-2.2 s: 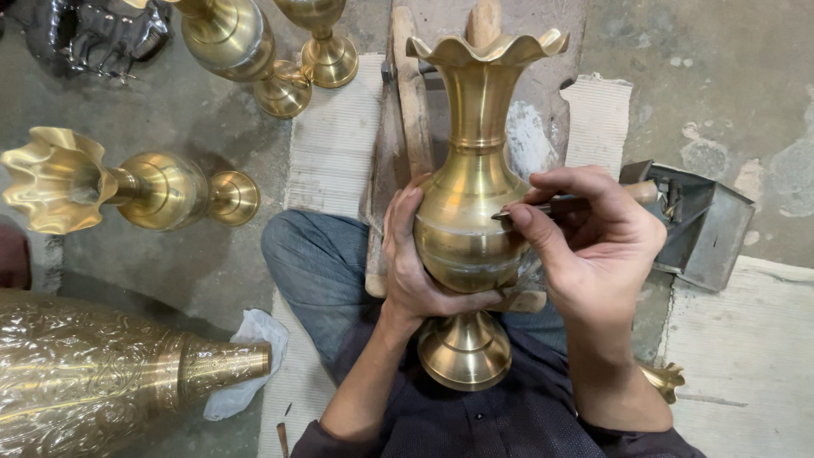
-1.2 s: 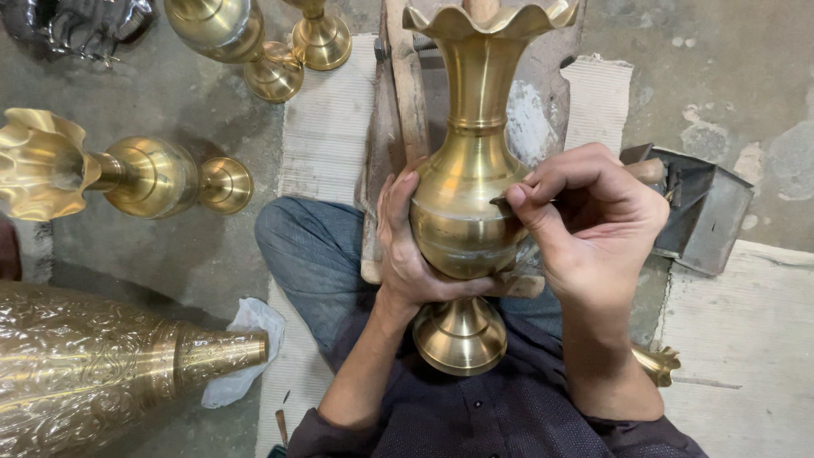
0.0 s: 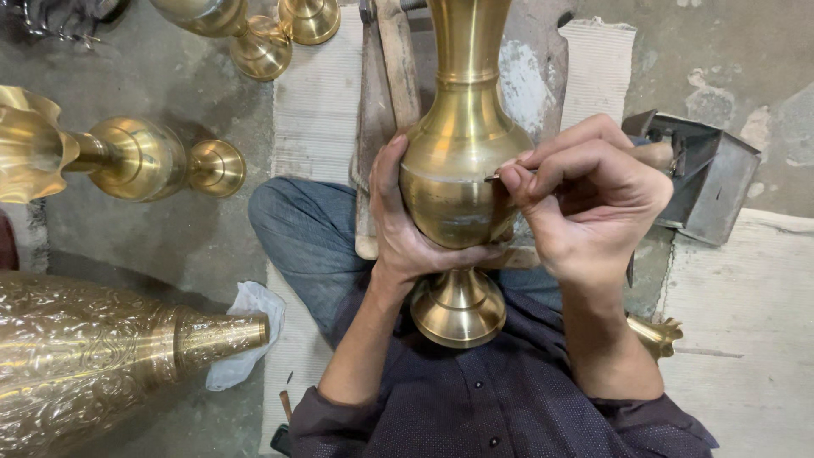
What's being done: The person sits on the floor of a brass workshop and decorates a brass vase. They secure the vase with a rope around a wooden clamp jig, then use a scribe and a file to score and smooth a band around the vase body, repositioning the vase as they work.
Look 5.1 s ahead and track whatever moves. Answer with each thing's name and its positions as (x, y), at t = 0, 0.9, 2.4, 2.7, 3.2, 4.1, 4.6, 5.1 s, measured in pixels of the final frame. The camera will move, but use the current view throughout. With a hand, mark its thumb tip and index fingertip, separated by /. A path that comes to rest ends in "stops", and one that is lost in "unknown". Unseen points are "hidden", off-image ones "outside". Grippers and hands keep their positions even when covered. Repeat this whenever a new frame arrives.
wooden-handled scribe: (579, 165) (579, 183) (565, 188) (563, 191) (562, 190) (558, 191) (555, 201) (551, 214)
left hand: (497, 251)/(400, 139) (436, 231)/(395, 139) (431, 221)/(389, 125) (431, 212)/(388, 125) (431, 203)/(383, 124) (434, 182)/(394, 120) (431, 183)/(399, 116) (431, 183)/(402, 124)
right hand: (508, 165)/(530, 185) (506, 173)/(531, 198) (493, 171)/(515, 204) (493, 175)/(517, 203) (492, 175)/(515, 206) (494, 181)/(516, 204) (490, 192)/(511, 219) (490, 203)/(508, 229)

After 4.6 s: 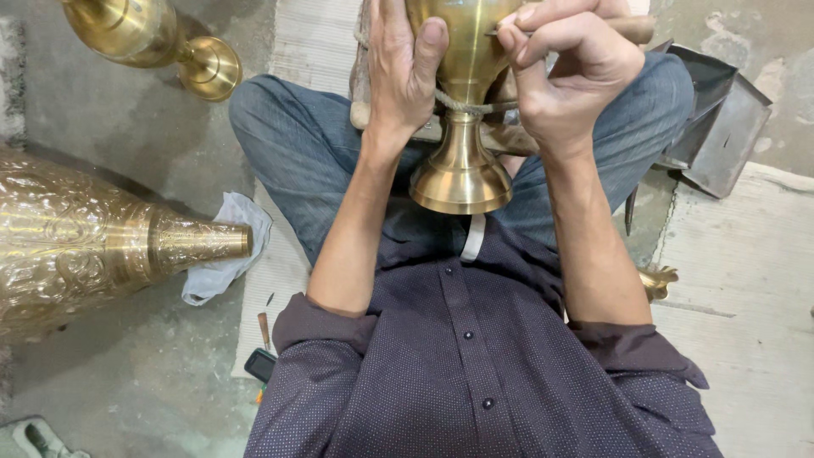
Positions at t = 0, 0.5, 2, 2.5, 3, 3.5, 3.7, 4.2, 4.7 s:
brass vase with fluted rim: (468, 41) (468, 42) (466, 51) (467, 38) outside outside (457, 13) (459, 8) outside
wooden-handled scribe: (575, 31) (569, 46) (561, 71) (563, 74) (718, 134) (613, 225) hidden hidden hidden
left hand: (439, 30)/outside (438, 30)/outside (436, 39)/outside (437, 40)/outside (439, 51)/outside (451, 71)/outside (446, 78)/outside (446, 80)/outside (477, 75)/outside
right hand: (503, 25)/(524, 57) (502, 37)/(519, 69) (494, 56)/(515, 97) (488, 62)/(509, 98) (668, 130)/(685, 148) (597, 225)/(601, 216) (577, 222)/(583, 223) (601, 212)/(599, 212) (612, 196)/(607, 197)

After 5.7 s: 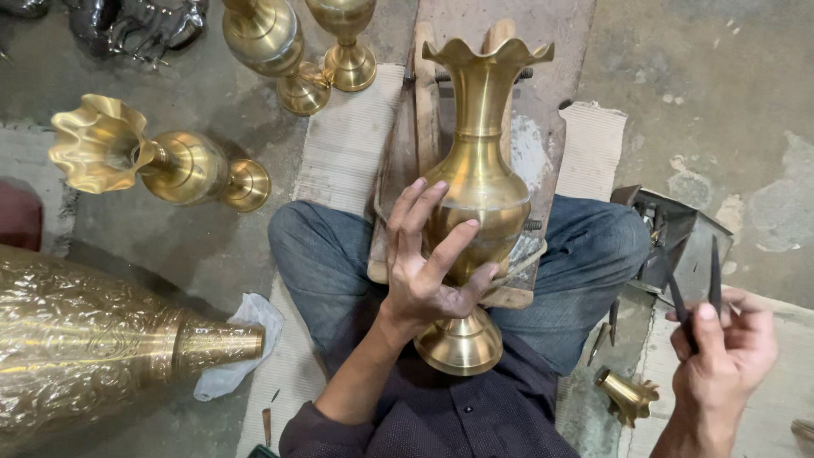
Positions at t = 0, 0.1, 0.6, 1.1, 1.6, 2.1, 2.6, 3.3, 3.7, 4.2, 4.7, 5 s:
black metal divider compass: (697, 303) (673, 267) (612, 209) (600, 240) (608, 257) (596, 263) (579, 260) (623, 182) (586, 192) (584, 192) (520, 170) (486, 180)
left hand: (492, 262)/(471, 222) (495, 257)/(468, 215) (510, 266)/(478, 213) (551, 267)/(521, 251) (572, 300)/(533, 297) (569, 319)/(519, 222) (554, 325)/(537, 218) (531, 265)/(509, 225) (529, 253)/(521, 211) (529, 264)/(509, 221) (486, 255)/(430, 207) (485, 254)/(433, 192)
right hand: (700, 306)/(713, 301) (680, 278)/(702, 259) (623, 206)/(633, 172) (591, 235)/(601, 215) (600, 235)/(606, 231) (563, 296)/(596, 211) (551, 307)/(573, 225) (631, 183)/(617, 135) (612, 205)/(579, 158) (600, 244)/(554, 167) (545, 163)/(492, 170) (503, 133)/(523, 140)

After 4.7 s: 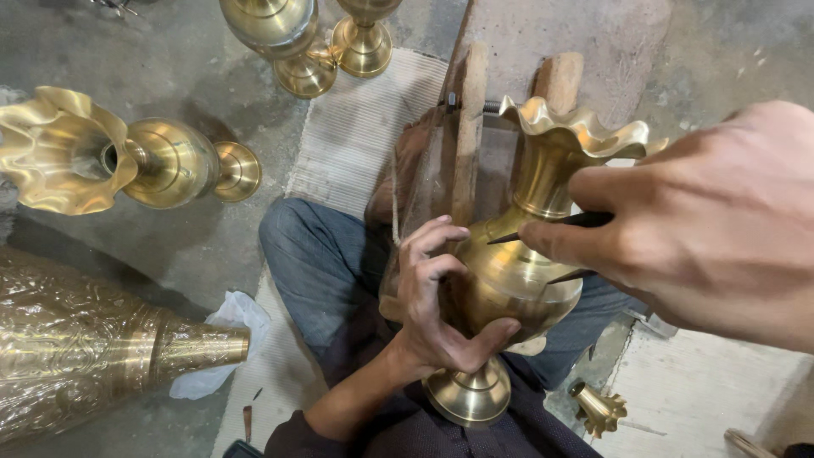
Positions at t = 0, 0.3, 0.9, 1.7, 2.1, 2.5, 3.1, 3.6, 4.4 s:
black metal divider compass: (572, 244) (539, 256) (537, 255) (539, 253) (544, 245) (561, 245) (566, 250) (565, 253) (569, 248)
left hand: (517, 320)/(463, 263) (516, 319)/(465, 242) (520, 323)/(470, 241) (519, 325)/(459, 249) (536, 329)/(502, 305) (555, 323)/(555, 302) (553, 319)/(551, 289) (554, 322)/(555, 289) (559, 323)/(558, 292)
right hand: (606, 249)/(536, 231) (567, 211)/(586, 220) (568, 197)/(600, 216) (583, 192)/(585, 211) (573, 238)/(547, 224) (615, 247)/(540, 227) (614, 265)/(537, 227) (604, 272)/(529, 235) (604, 270)/(543, 228)

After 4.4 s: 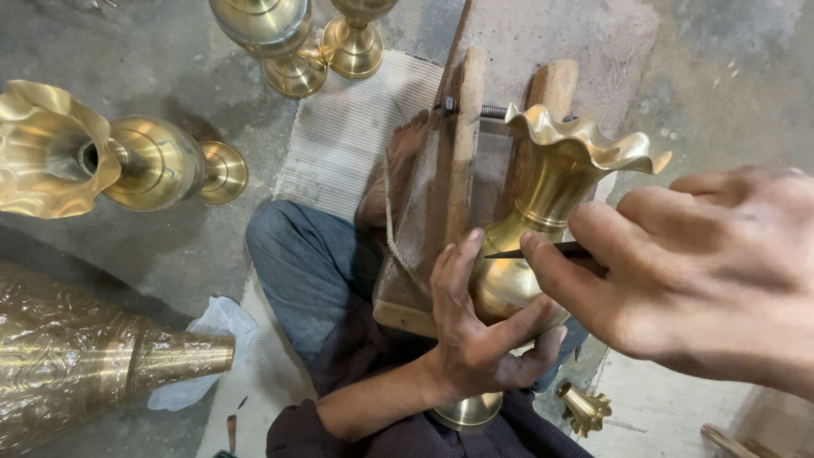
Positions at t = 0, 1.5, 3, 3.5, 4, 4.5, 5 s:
brass vase with fluted rim: (515, 270) (502, 287) (515, 289) (516, 285) (519, 282) (520, 281) (531, 270)
black metal divider compass: (566, 254) (519, 234) hidden (560, 285) (488, 246) (527, 218) (619, 262)
left hand: (553, 328)/(554, 297) (567, 324)/(567, 292) (569, 326)/(569, 296) (570, 323)/(567, 296) (571, 324)/(568, 296) (568, 329)/(566, 301) (557, 333)/(574, 306)
right hand: (601, 276)/(540, 234) (575, 253)/(531, 229) (550, 241)/(546, 231) (568, 240)/(513, 228) (565, 217)/(535, 225) (582, 231)/(550, 229) (636, 316)/(562, 225)

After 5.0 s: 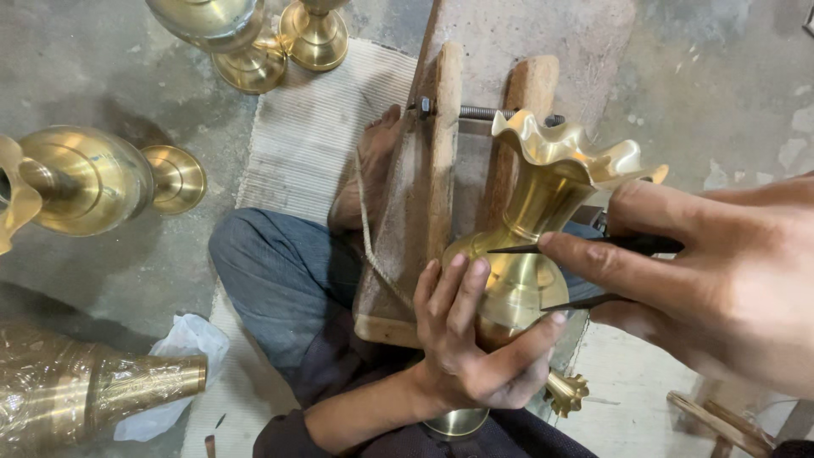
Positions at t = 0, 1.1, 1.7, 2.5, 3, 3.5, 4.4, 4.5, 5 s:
brass vase with fluted rim: (515, 280) (511, 288) (514, 289) (513, 283) (500, 270) (503, 274) stops
black metal divider compass: (604, 271) (528, 267) (526, 267) (550, 253) (615, 258) (674, 286) (641, 281) (640, 279) (626, 281)
left hand: (544, 344)/(560, 317) (555, 334)/(560, 302) (552, 333)/(561, 302) (555, 335)/(557, 305) (496, 352)/(443, 210) (532, 327)/(461, 248) (533, 329)/(541, 319) (535, 321)/(549, 312) (539, 316)/(553, 303)
right hand: (622, 325)/(546, 234) (573, 253)/(504, 245) (576, 233)/(531, 236) (569, 260)/(498, 238) (612, 306)/(577, 214) (646, 315)/(675, 234) (617, 321)/(623, 239) (618, 323)/(618, 237) (611, 328)/(604, 237)

